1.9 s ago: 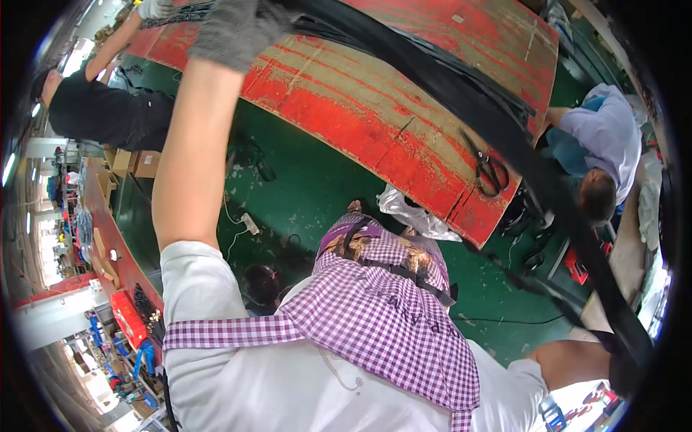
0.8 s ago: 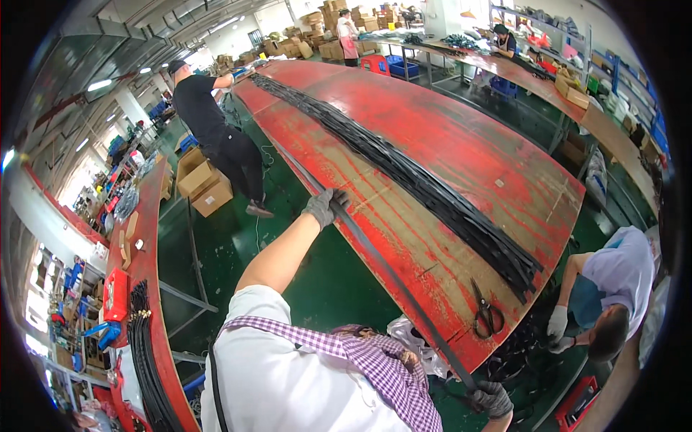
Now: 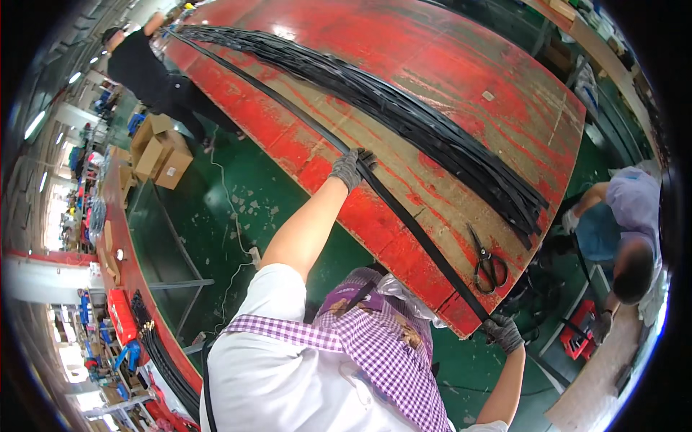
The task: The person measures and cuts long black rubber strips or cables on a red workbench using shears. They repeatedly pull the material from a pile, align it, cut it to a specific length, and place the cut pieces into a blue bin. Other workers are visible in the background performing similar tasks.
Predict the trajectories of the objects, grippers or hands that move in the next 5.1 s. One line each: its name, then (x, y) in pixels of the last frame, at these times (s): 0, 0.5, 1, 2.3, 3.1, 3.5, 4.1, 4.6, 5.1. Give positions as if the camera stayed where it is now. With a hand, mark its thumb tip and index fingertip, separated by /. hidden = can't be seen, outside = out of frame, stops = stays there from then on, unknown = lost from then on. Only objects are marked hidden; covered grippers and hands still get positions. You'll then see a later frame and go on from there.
long black rubber strip: (373, 181) (379, 174) (376, 162) (355, 152) (352, 163) (354, 167) (343, 180) (340, 174) (371, 207)
left hand: (352, 147)/(359, 149) (357, 146)/(364, 148) (359, 139)/(362, 140) (333, 124)/(338, 125) (330, 134)/(334, 136) (337, 143)/(341, 145) (337, 165)/(339, 166) (354, 179)/(357, 179) (354, 185)/(359, 186)
right hand: (486, 322)/(485, 326) (489, 307)/(487, 317) (509, 316)/(507, 321) (517, 323)/(515, 329) (508, 332)/(506, 333) (507, 337)/(504, 341) (497, 344)/(496, 350) (497, 346)/(495, 351) (493, 343)/(491, 345)

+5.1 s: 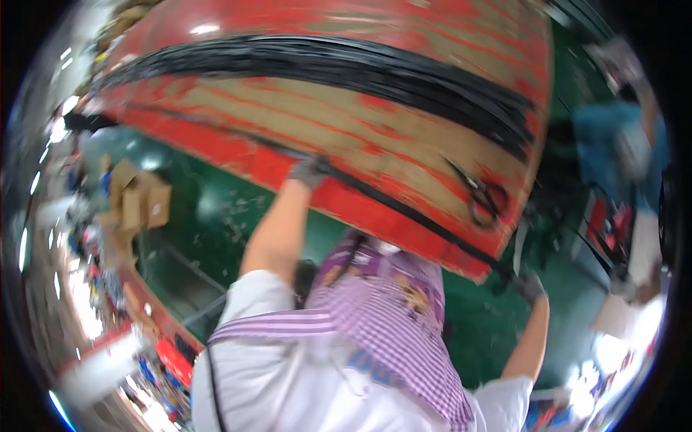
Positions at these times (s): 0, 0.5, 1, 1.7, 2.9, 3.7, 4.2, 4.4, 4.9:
long black rubber strip: (335, 174) (357, 185) (299, 157) (277, 150) (291, 158) (292, 164) (342, 185) (343, 188) (349, 184)
left hand: (312, 155)/(317, 153) (348, 176)/(351, 174) (402, 225)/(398, 214) (421, 217)/(427, 200) (445, 229)/(442, 221) (446, 239)/(446, 234) (449, 232)/(446, 226) (441, 230)/(438, 222) (460, 238)/(466, 222)
right hand: (514, 277)/(513, 279) (505, 261)/(509, 259) (507, 255)/(507, 255) (512, 253)/(511, 251) (530, 263)/(542, 250) (489, 259)/(496, 255) (506, 254)/(515, 247) (506, 238)/(516, 229) (490, 213)/(492, 178)

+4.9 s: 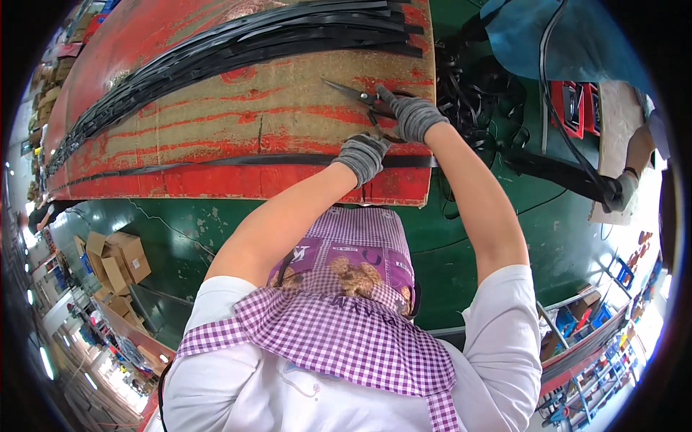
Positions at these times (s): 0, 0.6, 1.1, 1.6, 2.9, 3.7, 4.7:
long black rubber strip: (249, 161) (147, 172) (293, 155) (303, 169) (295, 164) (224, 163) (43, 179)
black-handled shears: (373, 103) (393, 262) (373, 224) (368, 217) (372, 211) (401, 116) (386, 108)
long black rubber strip: hidden hidden hidden hidden hidden (407, 227) (311, 220)
left hand: (379, 166)/(379, 147) (391, 158)/(392, 149) (386, 161)/(398, 149) (389, 173)/(396, 170) (390, 170)/(399, 161) (373, 247)/(378, 240) (287, 233)/(293, 225)
right hand: (400, 125)/(386, 87) (374, 273)/(385, 261) (357, 240)/(374, 231) (352, 222)/(367, 214) (361, 215)/(374, 216) (407, 145)/(415, 115) unknown

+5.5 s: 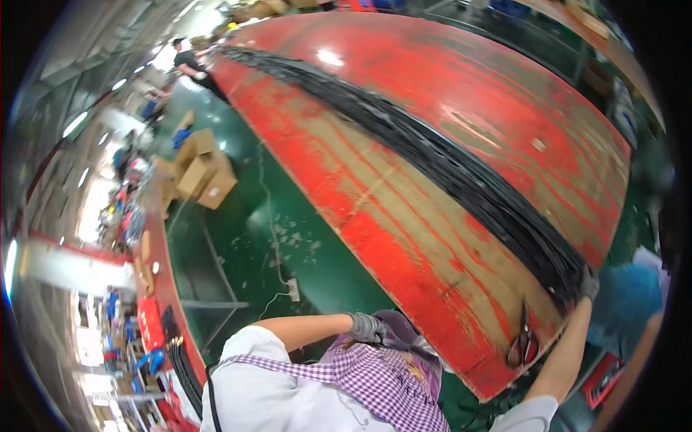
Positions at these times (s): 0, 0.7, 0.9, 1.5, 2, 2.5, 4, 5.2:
long black rubber strip: (432, 146) (473, 181) hidden hidden hidden hidden hidden hidden
long black rubber strip: (409, 348) (387, 356) (392, 357) (382, 351) (339, 264) hidden (250, 274) (282, 274)
left hand: (378, 343)/(381, 341) (367, 355)/(368, 351) (370, 358)/(371, 353) (334, 318)/(336, 316) (286, 234)/(287, 234) (351, 258)/(355, 258) (185, 236)/(189, 222) (200, 149)/(195, 140)
right hand: (587, 263)/(588, 261) (567, 267)/(569, 270) (573, 271)/(575, 276) (419, 392)/(427, 386) (366, 329)/(373, 323) (470, 421)/(484, 420) (275, 318)/(293, 296) (290, 385)/(299, 384)

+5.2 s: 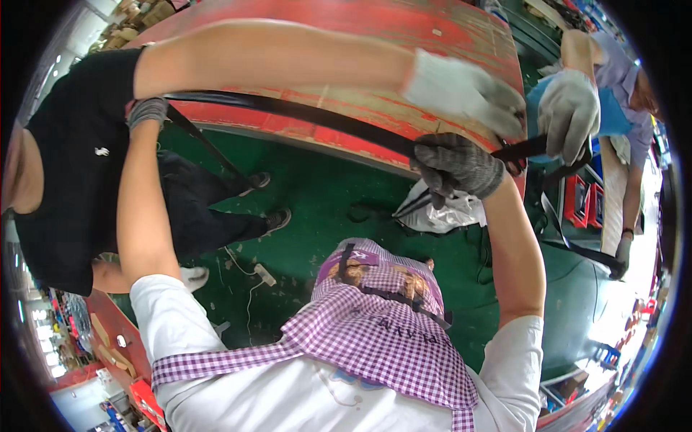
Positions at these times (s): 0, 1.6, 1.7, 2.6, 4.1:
long black rubber strip: (314, 114) (422, 61) (381, 87) (468, 130) (439, 121)
left hand: (156, 83)/(146, 81) (225, 205)/(228, 200) (254, 195)/(271, 181) (285, 54)/(290, 51) (373, 72)/(377, 72)
right hand: (420, 150)/(417, 166) (502, 156)/(492, 164) (493, 180)/(482, 184) (581, 209)/(576, 210) (586, 205)/(588, 206)

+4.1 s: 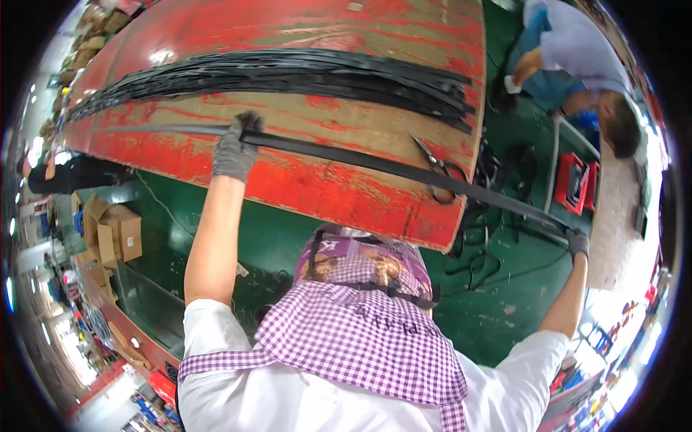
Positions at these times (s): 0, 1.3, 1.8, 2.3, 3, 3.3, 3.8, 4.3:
black-handled shears: (439, 167) (439, 167) (439, 167) (439, 167) (439, 167) (439, 167) (439, 167) (429, 157)
long black rubber strip: (335, 154) (235, 166) (244, 161) (240, 154) (244, 156) (244, 154) (304, 171) (306, 162)
left hand: (234, 119)/(243, 116) (214, 146)/(221, 149) (238, 151)/(243, 150) (252, 150)/(258, 149) (307, 168)/(312, 170) (303, 161)/(308, 164) (399, 206)/(402, 189) (406, 202)/(406, 192)
right hand: (566, 229)/(570, 229) (461, 217)/(463, 223) (444, 218)/(446, 222) (398, 210)/(403, 214) (428, 214)/(435, 215) (436, 221)/(440, 221) (435, 211)/(442, 210) (439, 185)/(446, 168)

